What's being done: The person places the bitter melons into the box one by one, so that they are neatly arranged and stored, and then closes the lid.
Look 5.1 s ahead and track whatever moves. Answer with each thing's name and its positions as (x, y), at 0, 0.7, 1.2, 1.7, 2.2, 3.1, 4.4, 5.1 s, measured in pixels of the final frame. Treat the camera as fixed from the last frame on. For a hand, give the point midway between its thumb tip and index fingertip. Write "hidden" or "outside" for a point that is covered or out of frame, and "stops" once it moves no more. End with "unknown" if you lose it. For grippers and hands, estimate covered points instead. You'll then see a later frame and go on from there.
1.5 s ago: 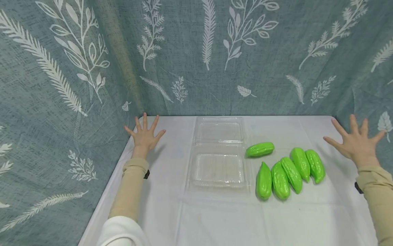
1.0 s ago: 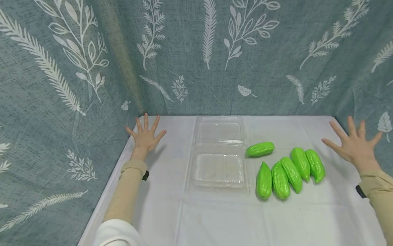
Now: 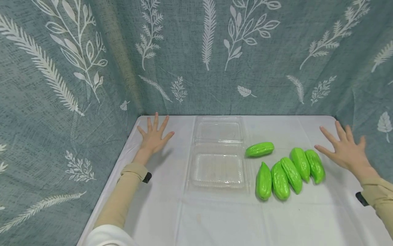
left hand: (164, 123) (169, 131) (172, 134) (179, 138) (185, 140) (189, 143) stops
right hand: (307, 135) (304, 148) (304, 151) (303, 154) (302, 155) (303, 156) (304, 154) (307, 147)

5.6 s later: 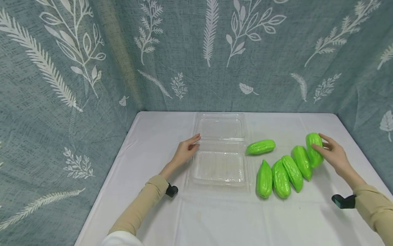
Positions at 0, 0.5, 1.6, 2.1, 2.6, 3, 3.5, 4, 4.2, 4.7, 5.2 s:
green bitter melon: (314, 150) (313, 147) (288, 144) (272, 144) (257, 144) (246, 147) (239, 152) (230, 157) (226, 159) (217, 161) (210, 161)
right hand: (306, 138) (305, 135) (281, 132) unknown

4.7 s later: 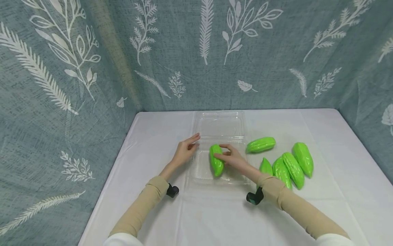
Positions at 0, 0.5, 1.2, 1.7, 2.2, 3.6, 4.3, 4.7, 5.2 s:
green bitter melon: (216, 160) (209, 160) (203, 162) stops
right hand: (209, 149) (202, 150) (196, 151) (194, 151) (195, 151) (198, 154) (200, 155) (203, 154) (211, 149)

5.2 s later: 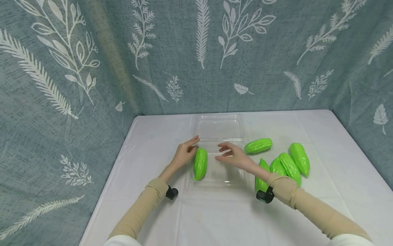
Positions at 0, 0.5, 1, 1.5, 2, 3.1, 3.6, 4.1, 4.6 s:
right hand: (209, 151) (218, 146) (233, 136) (251, 133) (271, 129) (282, 141) (282, 145) stops

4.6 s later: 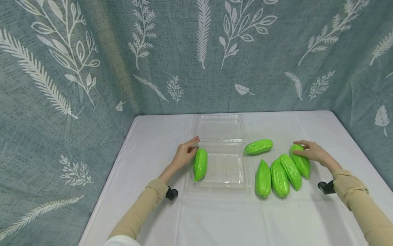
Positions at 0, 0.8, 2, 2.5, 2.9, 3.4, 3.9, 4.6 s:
green bitter melon: (301, 161) (300, 161) (304, 152) (303, 143) (303, 140) (301, 139) (296, 140) (287, 142)
right hand: (283, 146) (283, 146) (289, 136) (292, 127) (292, 123) (290, 123) (288, 125) (280, 127)

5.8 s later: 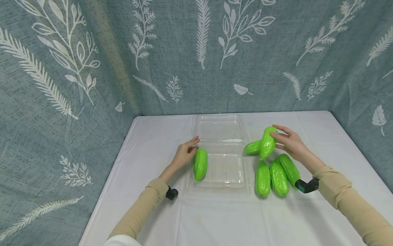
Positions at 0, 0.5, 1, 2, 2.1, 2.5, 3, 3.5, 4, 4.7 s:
green bitter melon: (268, 143) (262, 144) (255, 146) (238, 154) (236, 155) (230, 158) (224, 160) (220, 163) (216, 164) (213, 165)
right hand: (262, 128) (256, 130) (249, 131) (233, 139) (230, 140) (224, 143) (219, 146) (215, 148) (211, 150) (206, 151)

